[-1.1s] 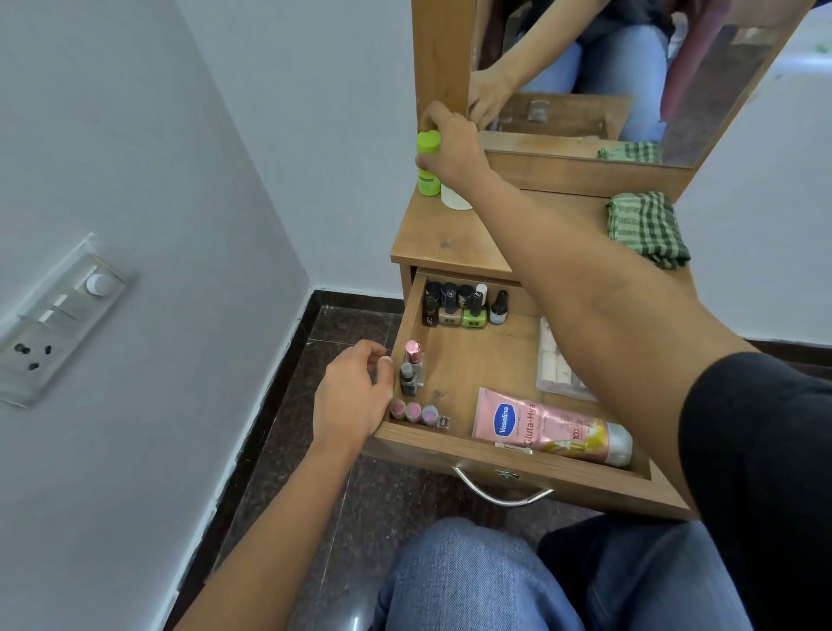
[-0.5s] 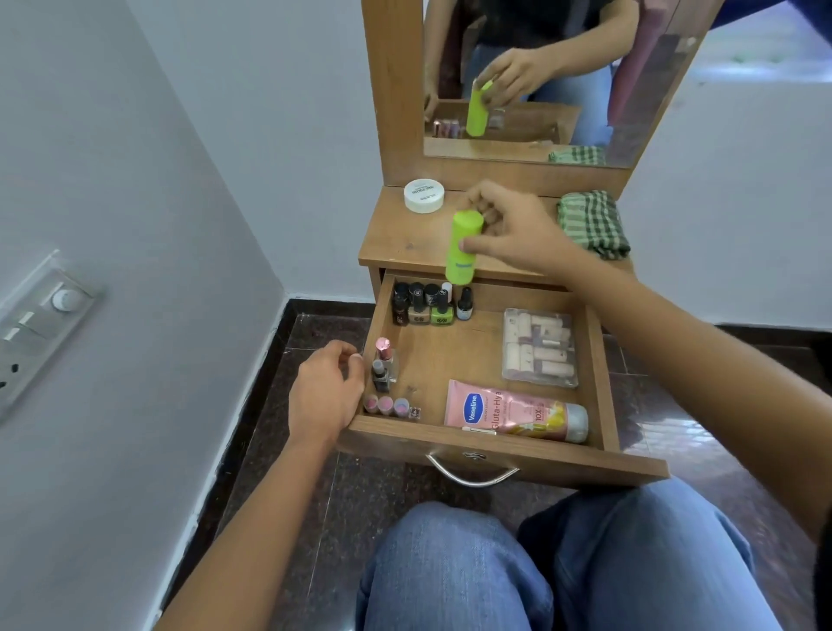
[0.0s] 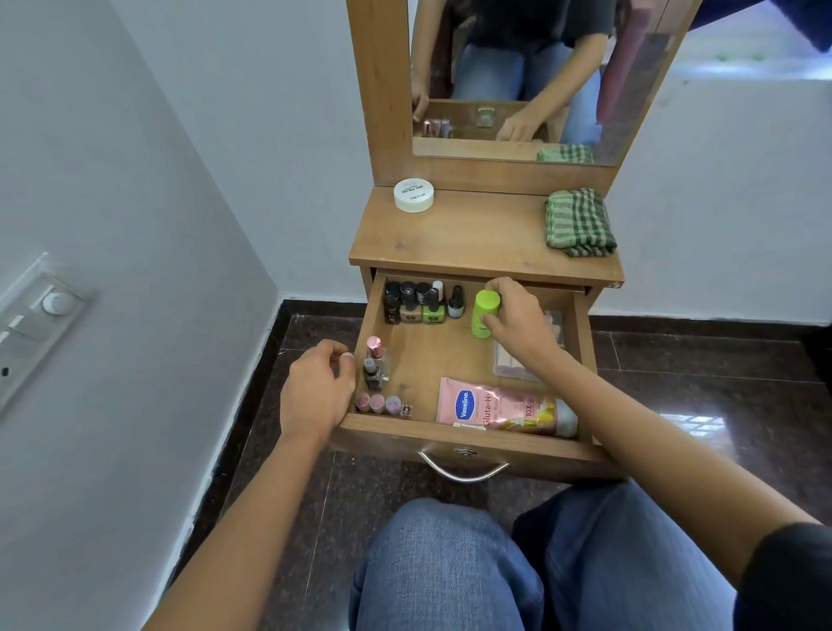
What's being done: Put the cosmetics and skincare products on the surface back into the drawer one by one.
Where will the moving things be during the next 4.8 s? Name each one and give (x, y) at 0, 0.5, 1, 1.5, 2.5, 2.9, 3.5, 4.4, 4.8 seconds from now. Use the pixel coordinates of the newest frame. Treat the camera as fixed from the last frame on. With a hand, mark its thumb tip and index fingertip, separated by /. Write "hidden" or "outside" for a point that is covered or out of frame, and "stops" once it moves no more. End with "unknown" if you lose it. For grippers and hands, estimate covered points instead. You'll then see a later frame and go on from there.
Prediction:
round white jar: (413, 195) (413, 195) (413, 195) (413, 195) (413, 195) (410, 194) (400, 222) (399, 225) (416, 335)
right hand: (485, 316)/(487, 290) (481, 328)/(499, 308) (481, 323)/(497, 309) (478, 318)/(500, 311) (398, 212)/(446, 195) (381, 205)/(438, 191) (407, 232)/(425, 192) (390, 245)/(408, 212) (417, 360)/(416, 318)

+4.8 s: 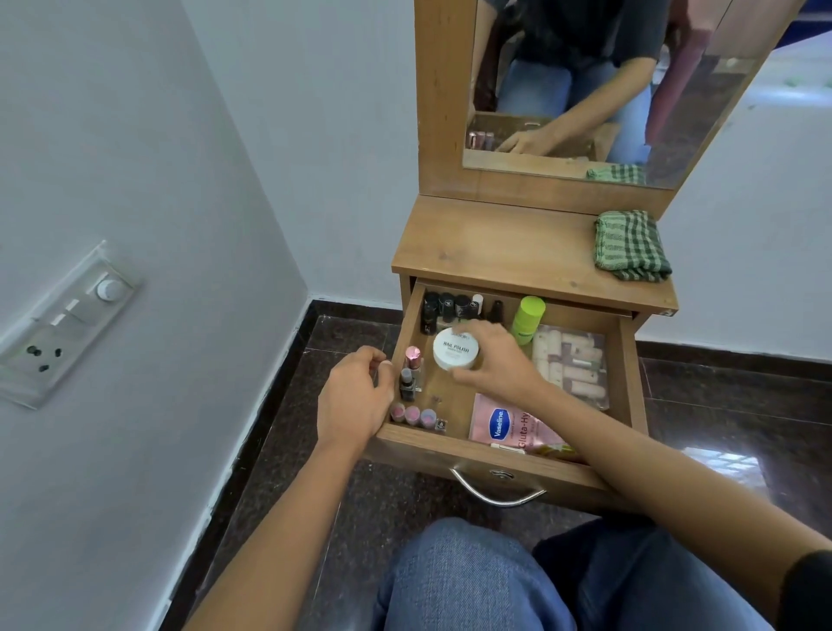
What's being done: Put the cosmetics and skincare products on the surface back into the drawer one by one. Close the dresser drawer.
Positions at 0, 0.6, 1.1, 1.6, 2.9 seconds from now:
round white jar: (455, 349) (439, 352) (434, 350) (441, 351) hidden
wooden drawer with metal handle: (512, 393) (512, 393) (512, 393) (512, 393) (516, 337)
left hand: (384, 358)/(384, 358) (384, 359)/(383, 355) (384, 358)/(383, 356) (402, 355)/(391, 341) (516, 325)/(476, 266)
right hand: (453, 374)/(453, 331) (450, 372)/(446, 341) (453, 365)/(443, 340) (510, 394)/(517, 350) (534, 313)/(577, 256)

